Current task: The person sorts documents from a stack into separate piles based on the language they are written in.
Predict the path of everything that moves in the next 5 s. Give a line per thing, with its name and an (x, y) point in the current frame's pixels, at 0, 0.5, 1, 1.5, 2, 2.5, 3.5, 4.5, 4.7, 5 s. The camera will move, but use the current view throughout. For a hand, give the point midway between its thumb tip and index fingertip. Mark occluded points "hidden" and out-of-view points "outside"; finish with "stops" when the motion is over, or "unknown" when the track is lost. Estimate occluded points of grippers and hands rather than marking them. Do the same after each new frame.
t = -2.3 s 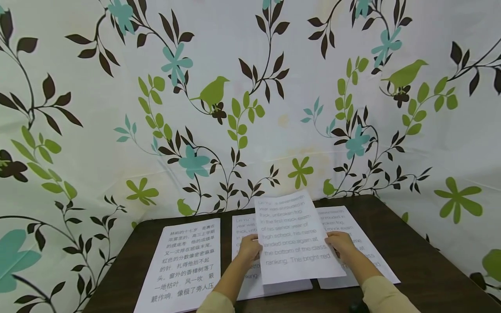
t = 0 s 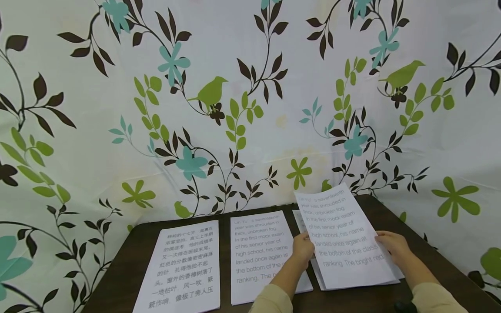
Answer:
white sheet with English text: (341, 230) (341, 237) (341, 241) stops
right hand: (381, 238) (378, 243) (377, 246) (380, 245) (386, 241) (380, 233) (355, 219) (318, 220) (315, 221) (309, 223)

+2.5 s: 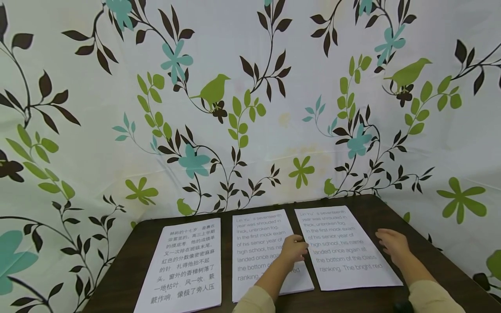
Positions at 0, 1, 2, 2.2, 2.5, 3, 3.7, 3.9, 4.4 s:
left hand: (305, 245) (275, 234) (241, 234) (237, 236) (233, 239) (228, 246) (229, 249) stops
right hand: (383, 234) (358, 219) (320, 220) (317, 221) (310, 222) (302, 231) (297, 241) stops

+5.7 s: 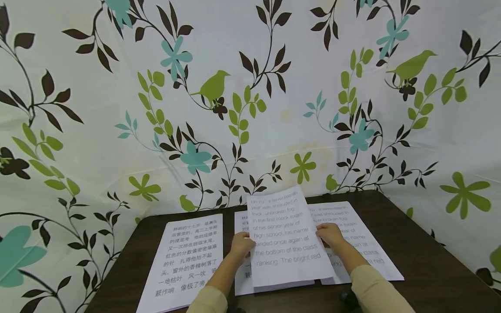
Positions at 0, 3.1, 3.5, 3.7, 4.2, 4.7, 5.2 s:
white sheet with English text: (284, 236) (345, 232) (345, 236) (344, 236) (343, 239) stops
left hand: (250, 243) (313, 239) (315, 244) (317, 246) (313, 251) (312, 252) (305, 245)
right hand: (316, 236) (385, 237) (383, 239) (383, 240) (381, 239) (383, 236) (388, 230)

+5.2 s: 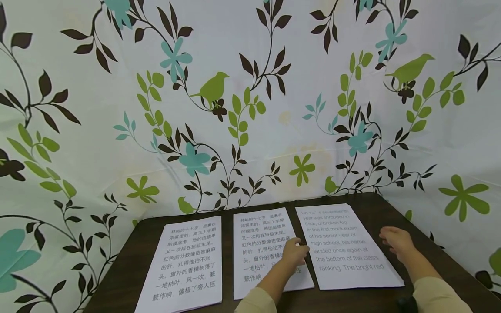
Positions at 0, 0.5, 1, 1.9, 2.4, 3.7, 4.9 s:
left hand: (305, 248) (290, 239) (272, 236) (241, 239) (232, 244) (231, 246) (230, 249)
right hand: (387, 232) (379, 223) (358, 218) (319, 222) (309, 230) (301, 237) (296, 245)

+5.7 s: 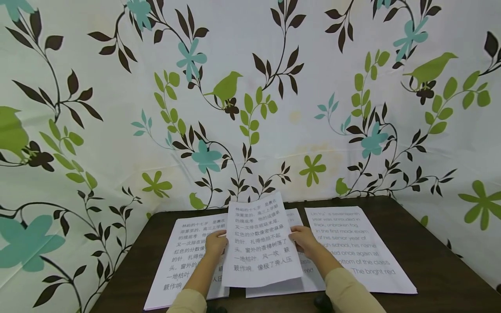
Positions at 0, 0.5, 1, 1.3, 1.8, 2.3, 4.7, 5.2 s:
white sheet with Chinese text: (259, 240) (246, 236) (232, 233) (220, 232) (205, 236) (194, 241) (196, 256) (196, 256)
left hand: (223, 241) (208, 236) (194, 235) (182, 236) (164, 239) (153, 243) (158, 245) (186, 234)
right hand: (288, 236) (274, 231) (262, 227) (251, 227) (236, 235) (226, 242) (232, 252) (251, 240)

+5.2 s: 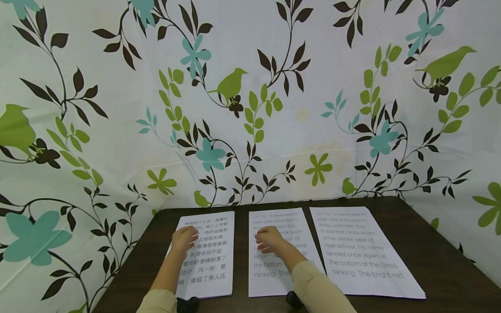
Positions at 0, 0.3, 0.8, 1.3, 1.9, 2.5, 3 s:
left hand: (190, 231) (206, 228) (232, 227) (246, 235) (247, 242) (247, 249) unknown
right hand: (254, 239) (269, 234) (291, 229) (309, 234) (315, 240) (309, 244) unknown

